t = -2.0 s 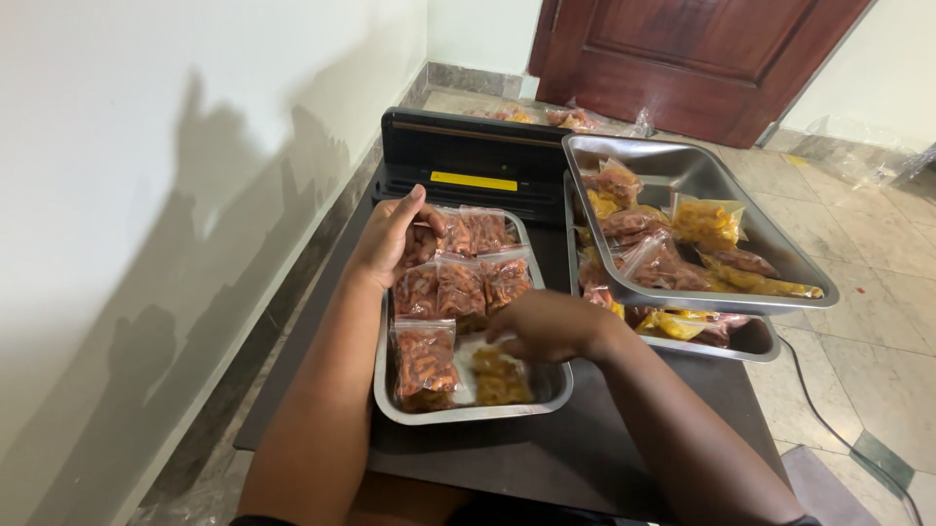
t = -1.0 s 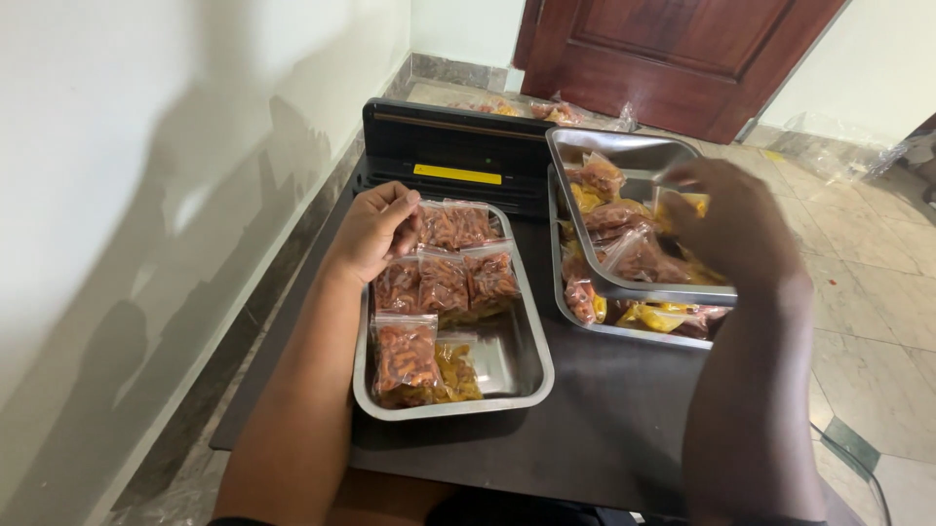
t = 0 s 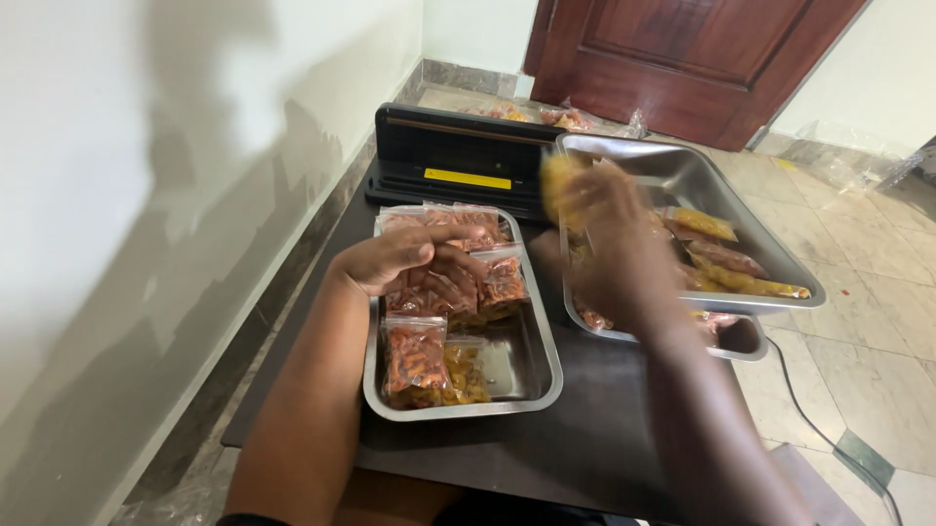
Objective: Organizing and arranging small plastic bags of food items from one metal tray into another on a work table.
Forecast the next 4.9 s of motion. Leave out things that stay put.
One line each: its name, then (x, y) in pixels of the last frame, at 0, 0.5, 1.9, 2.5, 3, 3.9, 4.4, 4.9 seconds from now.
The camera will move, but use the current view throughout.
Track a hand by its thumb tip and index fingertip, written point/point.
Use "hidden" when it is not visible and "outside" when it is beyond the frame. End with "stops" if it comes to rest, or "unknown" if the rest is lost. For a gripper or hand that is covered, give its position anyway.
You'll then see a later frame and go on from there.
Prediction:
small bag of bright yellow snacks: (563, 186) (438, 238) (452, 284) (463, 265) (471, 297) (476, 365) (464, 369) (467, 364)
small bag of dark red snacks: (671, 274) (671, 274) (671, 274) (671, 274) (671, 274) (671, 274) (671, 274) (650, 256)
left hand: (430, 246)/(485, 231) (457, 252)/(459, 226) (455, 271)/(442, 269) (458, 264)/(462, 244) (463, 270)/(463, 268) (465, 236)/(455, 265) (465, 238)/(454, 265) (452, 246)/(453, 259)
right hand: (538, 241)/(555, 186) (457, 284)/(463, 244) (459, 293)/(468, 273) (457, 272)/(479, 266) (498, 292)/(490, 279) (502, 372)/(487, 338) (462, 366)/(472, 363) (623, 239)/(614, 218)

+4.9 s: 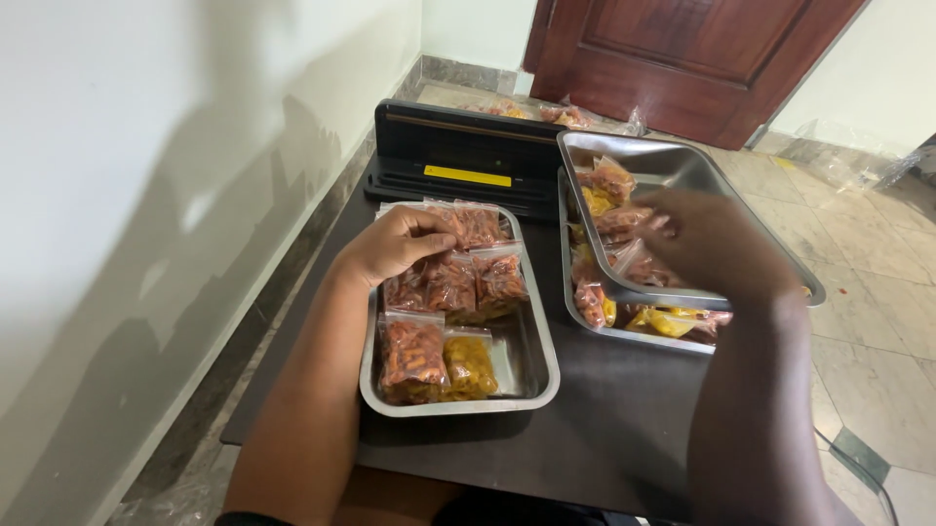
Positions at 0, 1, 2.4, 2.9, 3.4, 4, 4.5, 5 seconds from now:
small bag of dark red snacks: (652, 254) (603, 212) (523, 336) (511, 349) (514, 368) (513, 369) (509, 365) (502, 360)
right hand: (627, 237)/(618, 217) (584, 199)/(605, 181) (517, 325)/(516, 313) (515, 339)/(522, 330) (497, 364)/(506, 345) (490, 368)/(504, 346) (492, 359)/(470, 356) (741, 266)/(764, 232)

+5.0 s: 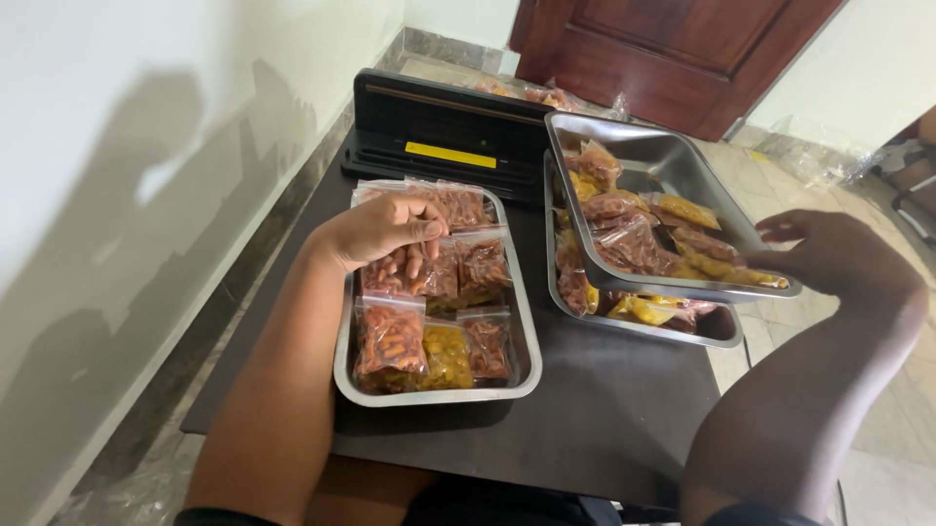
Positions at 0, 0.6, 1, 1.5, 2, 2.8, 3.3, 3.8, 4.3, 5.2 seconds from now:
small bag of red snacks: (708, 245) (732, 206) (488, 222) (447, 223) (448, 231) (475, 294) (460, 348) hidden hidden (453, 360)
left hand: (444, 230)/(441, 240) (440, 229)/(440, 236) (442, 255)/(457, 236) (432, 225)/(437, 222) (433, 247)/(437, 239) (443, 226)/(445, 197) (435, 191)/(428, 170) (410, 157)/(409, 164) stops
right hand: (732, 258)/(754, 225) (753, 202)/(749, 198) (523, 240)/(519, 216) (468, 255)/(482, 251) (444, 258)/(480, 240) (493, 287)/(483, 271) (459, 335)/(457, 331) (410, 369)/(391, 344) (405, 364)/(376, 336) (437, 372)/(432, 366)

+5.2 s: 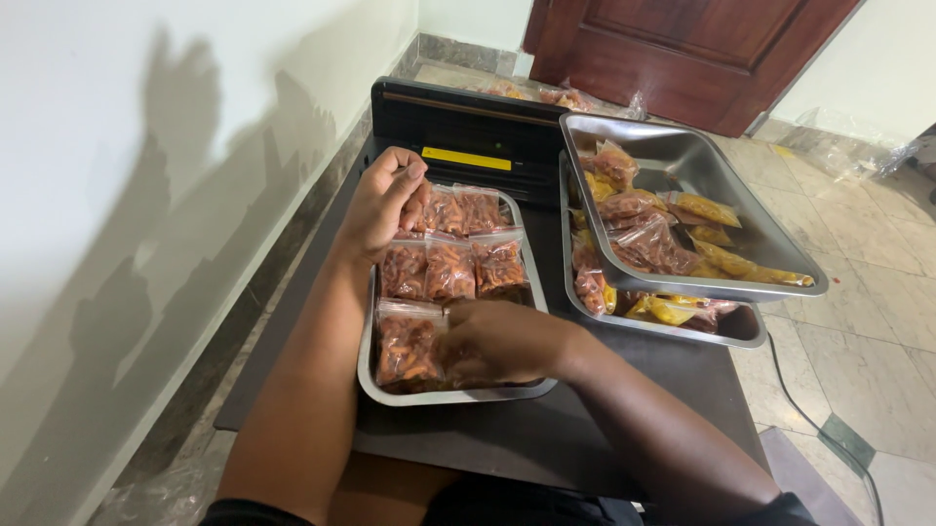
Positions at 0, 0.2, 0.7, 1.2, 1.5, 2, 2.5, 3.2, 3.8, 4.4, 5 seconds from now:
small bag of yellow snacks: (728, 263) (728, 263) (728, 263) (728, 263) (728, 263) (713, 245) (681, 169) (458, 248) (514, 295) (514, 350) (511, 345)
left hand: (417, 165)/(423, 171) (416, 163)/(421, 168) (415, 164)/(421, 169) (416, 164)/(419, 170) (418, 168)/(422, 185) (420, 169)/(424, 189) (451, 250)/(467, 229) (458, 253)/(453, 245) (461, 238)/(457, 252) (459, 224)/(459, 245) (441, 204)/(454, 241)
right hand: (450, 374)/(445, 368) (481, 355)/(472, 345) (456, 362)/(446, 351) (585, 263)/(564, 240) (740, 214)/(761, 189) (704, 263)/(705, 238) (662, 191)/(658, 172) (478, 249)/(485, 220) (528, 286)/(507, 265) (510, 356)/(513, 339) (645, 224)/(648, 207)

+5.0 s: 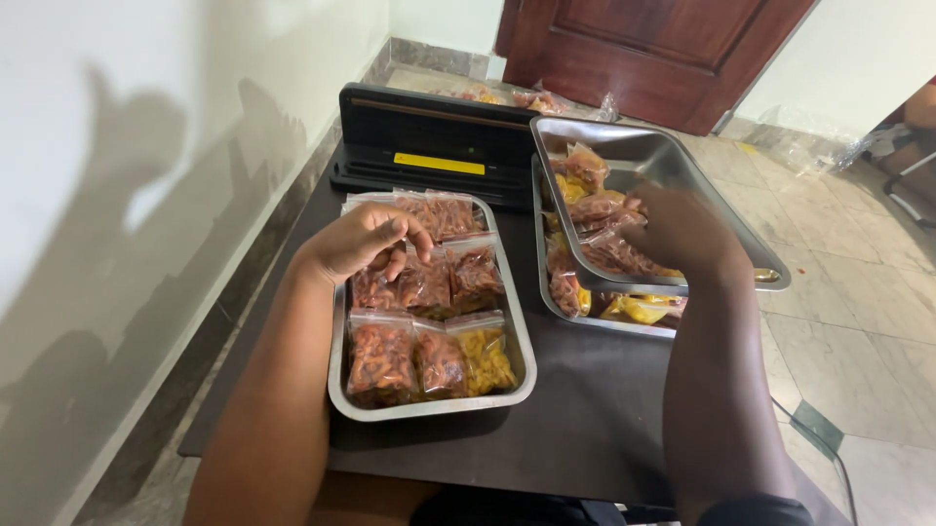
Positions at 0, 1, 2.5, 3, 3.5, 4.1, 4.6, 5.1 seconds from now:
small bag of red snack sticks: (617, 248) (441, 247) (435, 249) (428, 282) (427, 287) (490, 356) stops
left hand: (411, 216)/(427, 252) (434, 277)/(438, 254) (448, 270)/(438, 251) (444, 264)/(438, 259) (445, 266)/(436, 254) (415, 227)/(423, 243) (415, 226)/(407, 252) (414, 226)/(401, 250)
right hand: (618, 228)/(621, 210) (460, 250)/(480, 248) (459, 249)/(465, 227) (441, 263)/(449, 255) (445, 288)/(445, 247) (498, 358)/(486, 323) (493, 339)/(480, 319) (510, 309)/(499, 323)

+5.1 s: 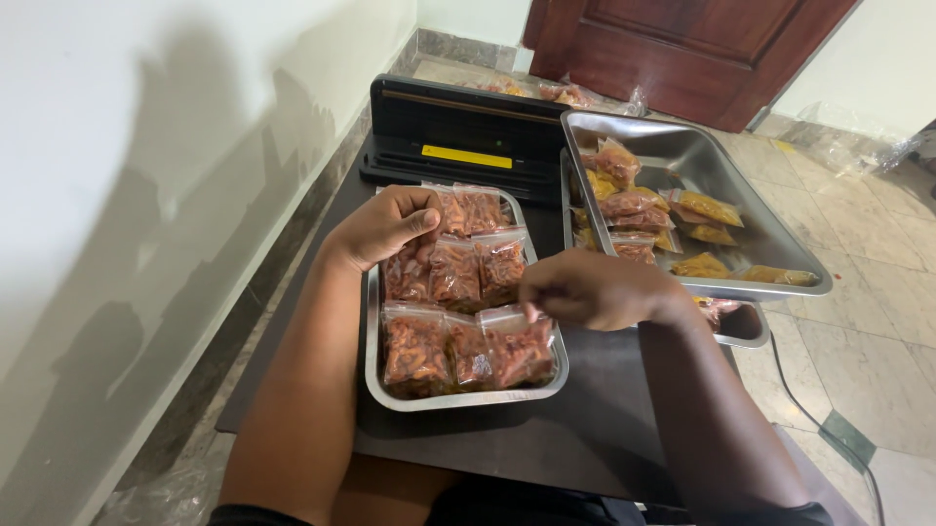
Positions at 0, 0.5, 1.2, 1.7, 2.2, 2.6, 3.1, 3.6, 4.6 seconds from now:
small bag of red-orange snacks: (632, 205) (632, 205) (626, 207) (623, 208) (639, 197) (511, 158) (446, 193) (487, 230) (515, 346)
left hand: (445, 218)/(431, 243) (444, 219)/(429, 241) (445, 220)/(447, 217) (448, 224)/(454, 213) (450, 229)/(455, 227) (447, 235)/(484, 238) (453, 213)/(447, 213) (478, 260)/(468, 252) (444, 193)/(448, 217)
right hand: (539, 305)/(527, 318) (526, 308)/(519, 318) (615, 196)/(625, 179) (618, 243)/(614, 235) (645, 202)/(643, 188) (531, 257)/(514, 184) (482, 270)/(484, 266) (485, 257)/(513, 209) (525, 352)/(504, 330)

